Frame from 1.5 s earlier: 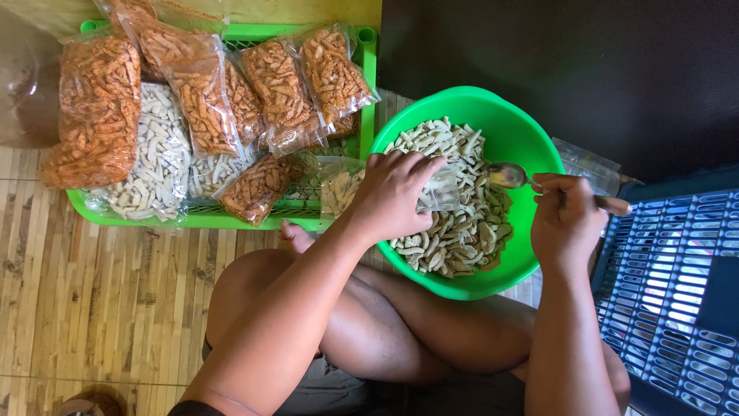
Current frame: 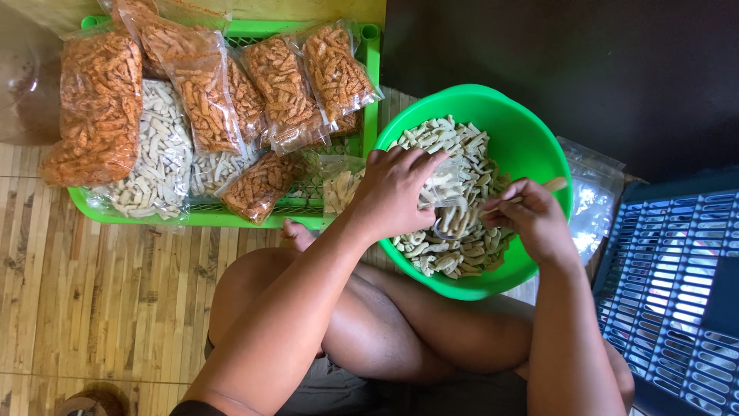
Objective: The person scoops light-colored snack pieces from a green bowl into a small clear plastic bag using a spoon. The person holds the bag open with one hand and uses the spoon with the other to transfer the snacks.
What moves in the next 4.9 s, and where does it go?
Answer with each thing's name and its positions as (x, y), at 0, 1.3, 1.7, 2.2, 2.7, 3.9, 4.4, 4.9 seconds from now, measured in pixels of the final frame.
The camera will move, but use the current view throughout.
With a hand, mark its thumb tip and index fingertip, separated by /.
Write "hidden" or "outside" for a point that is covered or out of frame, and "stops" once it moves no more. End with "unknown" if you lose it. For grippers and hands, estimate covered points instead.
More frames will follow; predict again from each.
metal spoon with wooden handle: (503, 206) (536, 189) (505, 197) (471, 210) (493, 208) (529, 192) (504, 195) (478, 209)
right hand: (502, 203)/(505, 195) (541, 190)/(527, 192) (498, 198)/(491, 197) (459, 213)/(456, 209) (491, 206)/(491, 199) (532, 191)/(517, 197) (494, 196)/(486, 194) (465, 208)/(462, 207)

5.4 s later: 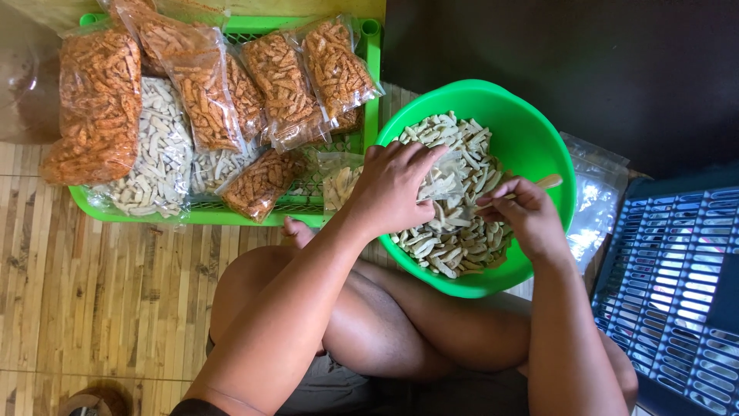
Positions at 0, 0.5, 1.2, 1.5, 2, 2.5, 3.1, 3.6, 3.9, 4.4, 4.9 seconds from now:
metal spoon with wooden handle: (503, 199) (542, 188) (489, 200) (501, 201) (522, 189) (489, 199) (537, 197) (490, 196) (499, 201) (523, 189) (486, 201)
left hand: (420, 204)/(444, 146) (428, 209)/(448, 152) (420, 214)/(457, 154) (422, 208)/(455, 147) (419, 203)/(450, 138) (423, 203)/(451, 136) (425, 200)/(445, 139) (420, 210)/(459, 151) (416, 208)/(449, 153) (419, 204)/(448, 143) (420, 206)/(448, 144)
right hand: (495, 200)/(496, 194) (543, 182)/(547, 182) (475, 199)/(472, 203) (499, 199)/(488, 200) (517, 191)/(507, 186) (478, 201)/(474, 198) (538, 191)/(541, 188) (471, 194)/(464, 194) (490, 198)/(479, 201) (519, 190)/(509, 188) (474, 202)/(472, 201)

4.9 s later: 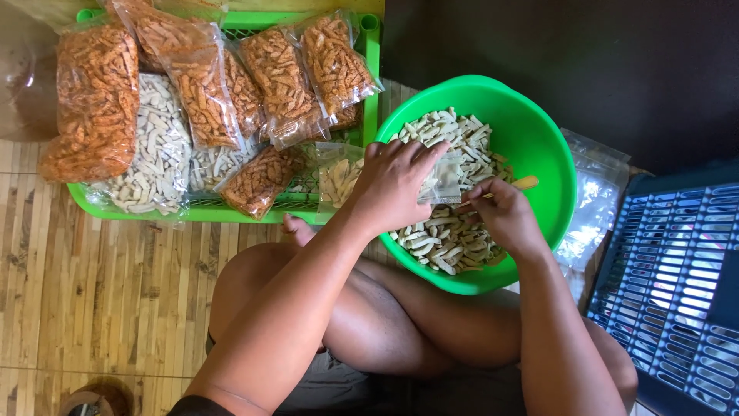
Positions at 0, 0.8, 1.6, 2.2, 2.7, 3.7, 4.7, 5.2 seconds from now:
metal spoon with wooden handle: (485, 196) (474, 202) (468, 208) (469, 208) (483, 206) (535, 194) (505, 193) (506, 188)
right hand: (474, 198)/(471, 196) (463, 210)/(456, 210) (462, 217)/(450, 220) (457, 218)/(454, 215) (482, 203)/(483, 199) (528, 197)/(514, 197) (495, 192)/(493, 189) (504, 185)/(507, 183)

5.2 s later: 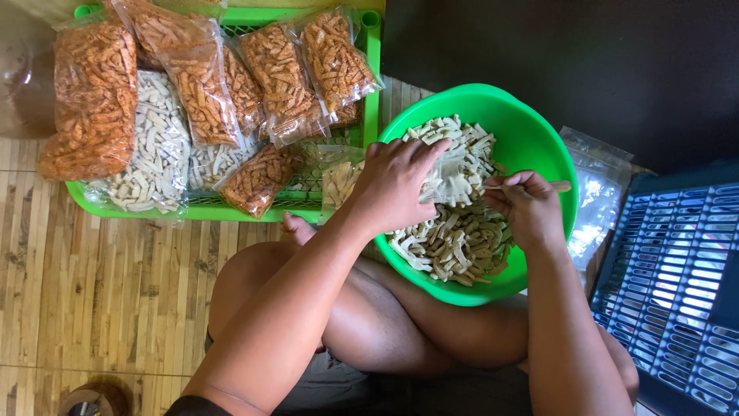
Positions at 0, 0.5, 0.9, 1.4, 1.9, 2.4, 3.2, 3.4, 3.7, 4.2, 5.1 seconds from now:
metal spoon with wooden handle: (508, 187) (550, 179) (499, 188) (539, 187) (516, 183) (490, 194) (518, 193) (542, 190) (521, 185) (497, 197) (508, 187)
left hand: (422, 201)/(449, 137) (427, 206)/(450, 139) (422, 210)/(463, 144) (424, 208)/(457, 142) (422, 204)/(455, 137) (423, 204)/(454, 137) (421, 205)/(451, 136) (428, 206)/(452, 141) (423, 209)/(461, 145) (424, 214)/(457, 157) (421, 208)/(450, 147)
right hand: (506, 183)/(509, 182) (556, 174)/(562, 176) (481, 192)/(477, 188) (546, 186)/(528, 191) (510, 187)/(498, 183) (478, 196)/(474, 192) (517, 188)/(519, 183) (544, 183)/(551, 184) (516, 184)/(520, 181) (494, 194)/(484, 198) (495, 190)/(485, 189)

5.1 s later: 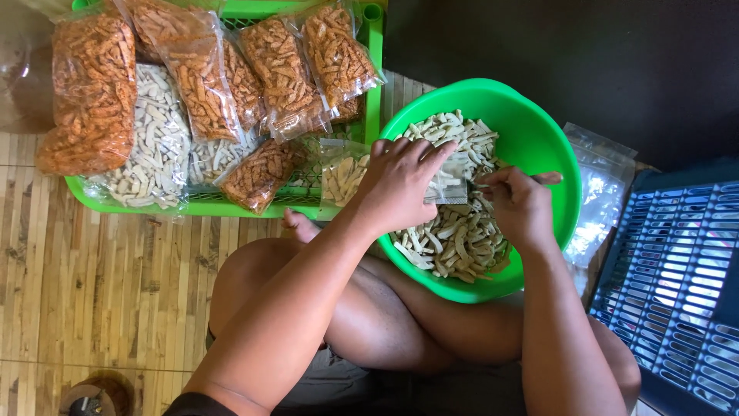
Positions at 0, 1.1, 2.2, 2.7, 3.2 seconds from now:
metal spoon with wooden handle: (510, 183) (495, 195) (505, 182) (543, 183) (536, 176)
left hand: (423, 203)/(453, 141) (422, 200)/(450, 135) (427, 207)/(468, 144) (427, 204)/(458, 139) (423, 202)/(453, 136)
right hand: (497, 186)/(487, 184) (489, 190)/(491, 186) (485, 185)/(485, 180) (546, 182)/(530, 180) (535, 177)/(520, 172)

